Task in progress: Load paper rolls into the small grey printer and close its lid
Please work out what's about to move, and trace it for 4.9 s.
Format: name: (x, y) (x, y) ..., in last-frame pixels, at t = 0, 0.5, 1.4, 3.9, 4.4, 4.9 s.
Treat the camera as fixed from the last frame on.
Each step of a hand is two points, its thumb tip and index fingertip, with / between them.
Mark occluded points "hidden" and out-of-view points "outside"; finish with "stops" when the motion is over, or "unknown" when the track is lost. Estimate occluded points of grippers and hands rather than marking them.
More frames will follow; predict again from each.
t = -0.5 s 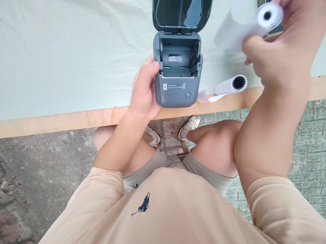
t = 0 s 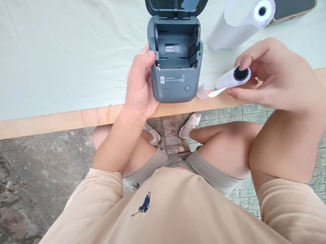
small grey printer: (175, 58) (167, 54) (182, 62) (175, 59) (176, 61) (163, 60)
thick white paper roll with small core: (243, 24) (243, 24) (243, 24) (243, 24) (211, 44) (180, 63)
thin white paper roll with black ribbed core: (206, 76) (197, 52) (181, 65) (266, 56) stops
left hand: (143, 38)/(172, 41) (163, 46)/(175, 48) (177, 77)/(173, 47) (153, 45)/(173, 40) (152, 43)/(170, 46) (159, 60)/(177, 43)

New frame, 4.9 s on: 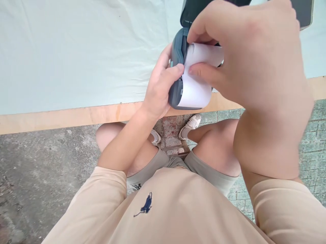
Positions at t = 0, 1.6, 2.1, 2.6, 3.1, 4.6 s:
small grey printer: (181, 61) (192, 60) (191, 60) (191, 61) (194, 62) (191, 63)
thick white paper roll with small core: (203, 64) (197, 85) (193, 61) (202, 75) (294, 8) (278, 31)
thin white paper roll with black ribbed core: (279, 62) (279, 62) (279, 62) (279, 62) (279, 62) (205, 64)
left hand: (177, 61)/(197, 46) (166, 49)/(181, 36) (174, 43)/(194, 45) (194, 69)/(195, 52) (180, 48)/(190, 44) (189, 56)/(195, 44)
right hand: (198, 67)/(195, 38) (206, 66)/(211, 9) (216, 32)/(203, 49) (206, 75)/(202, 70) (286, 32)/outside (198, 75)/(204, 51)

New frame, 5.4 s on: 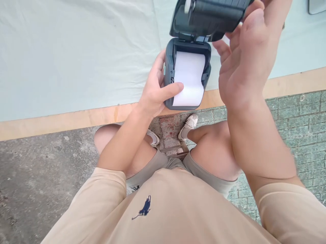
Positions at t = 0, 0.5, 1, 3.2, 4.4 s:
thick white paper roll with small core: (246, 37) (246, 37) (246, 37) (268, 82) (188, 93)
thin white paper roll with black ribbed core: (190, 71) (185, 97) (183, 87) (239, 70) (239, 70)
left hand: (183, 86)/(180, 50) (182, 70)/(181, 55) (164, 58)/(173, 55) (173, 55)/(181, 52) (168, 53)/(183, 51)
right hand: (250, 20)/outside (185, 74)/(192, 43) (194, 73)/(199, 33) (239, 104)/(232, 92) (276, 15)/outside

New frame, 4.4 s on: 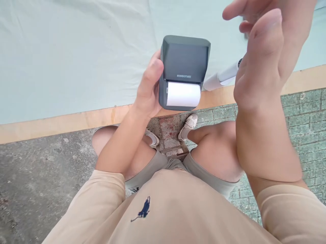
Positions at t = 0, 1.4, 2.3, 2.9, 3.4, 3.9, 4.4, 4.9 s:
small grey printer: (184, 73) (182, 66) (188, 71) (180, 68) (181, 67) (181, 66) (186, 56) (178, 64)
thick white paper roll with small core: (183, 94) (181, 74) (193, 82) (273, 31) (265, 45) stops
thin white paper roll with black ribbed core: (225, 76) (225, 76) (225, 76) (225, 76) (238, 68) (245, 63) hidden (182, 69)
left hand: (162, 53)/(178, 51) (155, 51)/(175, 45) (183, 70)/(191, 52) (163, 53)/(179, 54) (168, 52)/(182, 51) (168, 52)/(182, 51) (174, 60)/(181, 48) (171, 66)/(184, 51)

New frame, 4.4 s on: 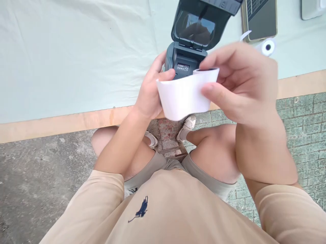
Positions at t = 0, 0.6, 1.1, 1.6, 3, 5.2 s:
small grey printer: (187, 61) (178, 68) (183, 70) (190, 75) (184, 67) (175, 64)
thin white paper roll with black ribbed core: (201, 85) (192, 75) (183, 77) (189, 79) (180, 89) (215, 77)
left hand: (175, 64)/(182, 53) (171, 70)/(185, 55) (180, 73)/(180, 57) (185, 82)/(183, 56) (162, 61)/(171, 60) (152, 56)/(169, 55)
right hand: (199, 94)/(208, 72) (179, 80)/(188, 65) (181, 88)/(188, 86) unknown

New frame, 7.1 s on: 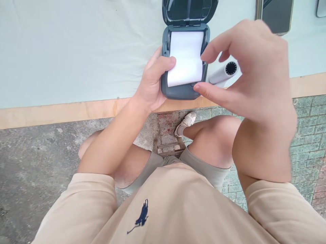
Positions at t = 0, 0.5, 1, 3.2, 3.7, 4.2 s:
thick white paper roll with small core: (186, 53) (187, 56) (187, 81) hidden (258, 68) (258, 68)
left hand: (177, 56)/(180, 49) (181, 61)/(183, 48) (159, 36)/(203, 48) (174, 46)/(191, 51) (177, 47)/(194, 43) (174, 44)/(179, 37)
right hand: (196, 87)/(202, 65) (217, 76)/(224, 58) unknown

